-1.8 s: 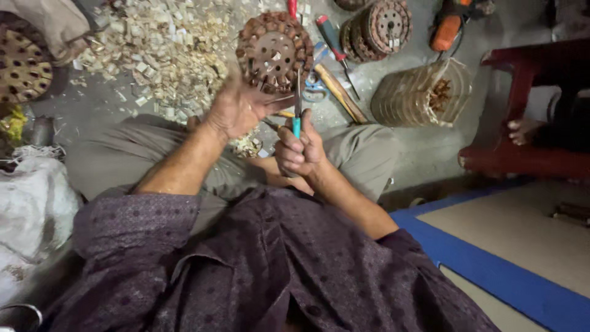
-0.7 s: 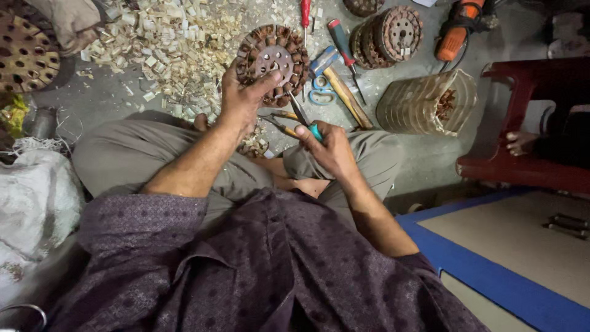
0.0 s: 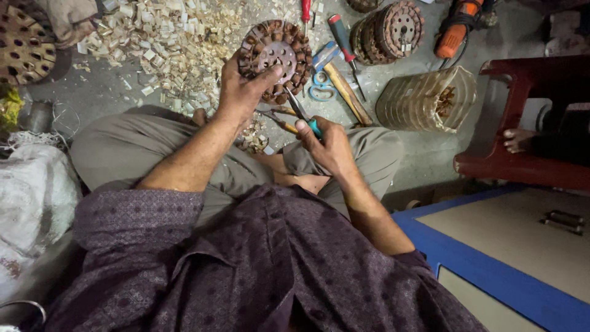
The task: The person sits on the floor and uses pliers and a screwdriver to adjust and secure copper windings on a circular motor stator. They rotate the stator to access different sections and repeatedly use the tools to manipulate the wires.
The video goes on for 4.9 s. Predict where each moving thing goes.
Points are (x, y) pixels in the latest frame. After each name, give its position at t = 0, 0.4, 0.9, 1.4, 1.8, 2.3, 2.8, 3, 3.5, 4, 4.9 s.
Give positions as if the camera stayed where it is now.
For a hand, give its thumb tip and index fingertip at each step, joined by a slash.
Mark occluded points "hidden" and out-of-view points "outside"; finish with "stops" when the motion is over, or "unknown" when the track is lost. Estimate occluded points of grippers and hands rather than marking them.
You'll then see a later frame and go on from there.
round motor stator with copper windings: (276, 61) (284, 66) (276, 53) (270, 55) (279, 64) (286, 74) (276, 55) (267, 54) (270, 55) (277, 64) (292, 63)
teal-handled needle-nose pliers: (305, 119) (304, 134) (294, 119) (316, 123) (314, 122) (304, 135) (294, 123) (294, 136) (318, 120) (313, 121) (311, 131)
left hand: (278, 71)/(271, 50) (284, 79)/(282, 49) (267, 67)/(269, 42) (275, 70)/(253, 39) (281, 77)/(269, 47) (283, 86)/(275, 50) (277, 69)/(273, 52) (273, 65)/(262, 46) (274, 66)/(263, 52) (280, 75)/(270, 53) (271, 71)/(283, 54)
right hand: (299, 126)/(307, 138) (314, 130)/(312, 163) (304, 118)/(297, 145) (312, 132)/(309, 139) (310, 128)/(314, 144) (319, 134)/(314, 166) (297, 128)/(296, 149) (293, 145)/(290, 154) (311, 130)/(314, 140) (306, 131)/(312, 142) (325, 127)/(318, 164)

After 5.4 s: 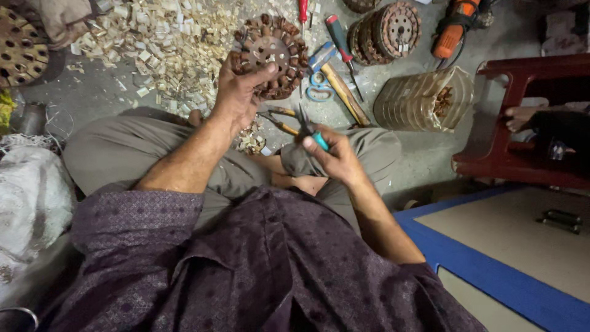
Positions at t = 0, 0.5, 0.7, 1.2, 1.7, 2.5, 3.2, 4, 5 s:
round motor stator with copper windings: (269, 56) (277, 66) (282, 72) (287, 84) (285, 79) (287, 79) (284, 76) (257, 60) (268, 74)
teal-handled needle-nose pliers: (309, 133) (321, 124) (321, 128) (306, 144) (311, 142) (316, 142) (316, 137) (313, 119) (314, 116)
left hand: (274, 72)/(260, 50) (281, 81)/(272, 52) (284, 85)/(278, 60) (286, 95)/(285, 68) (284, 89)/(279, 62) (288, 88)/(284, 62) (286, 89)/(268, 44) (211, 34)/(242, 4) (233, 39)/(271, 17)
right hand: (305, 141)/(302, 145) (313, 132)/(325, 137) (312, 133)/(328, 139) (318, 142)/(317, 167) (323, 154)/(309, 166) (329, 148)/(320, 160) (312, 147)/(323, 154) (304, 132)/(314, 122) (329, 129)/(322, 118)

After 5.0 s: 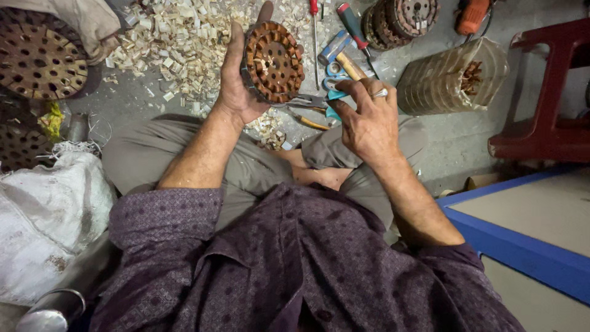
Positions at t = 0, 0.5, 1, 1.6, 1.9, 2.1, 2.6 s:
round motor stator with copper windings: (273, 63) (271, 63) (266, 60) (262, 55) (268, 55) (272, 56) (285, 62)
teal-handled needle-nose pliers: (324, 101) (314, 114) (310, 114) (313, 99) (307, 102) (307, 101) (315, 111)
left hand: (232, 31)/(271, 4) (249, 34)/(267, 12) (245, 38)/(253, 12) (223, 30)/(253, 13) (250, 42)/(249, 10) (277, 61)/(264, 26) (256, 43)/(293, 40)
right hand: (341, 113)/(333, 103) (316, 126)/(323, 119) (306, 125)/(315, 123) (310, 116)/(321, 108) (299, 115)/(311, 112) (299, 112)/(312, 114) (337, 111)/(320, 133)

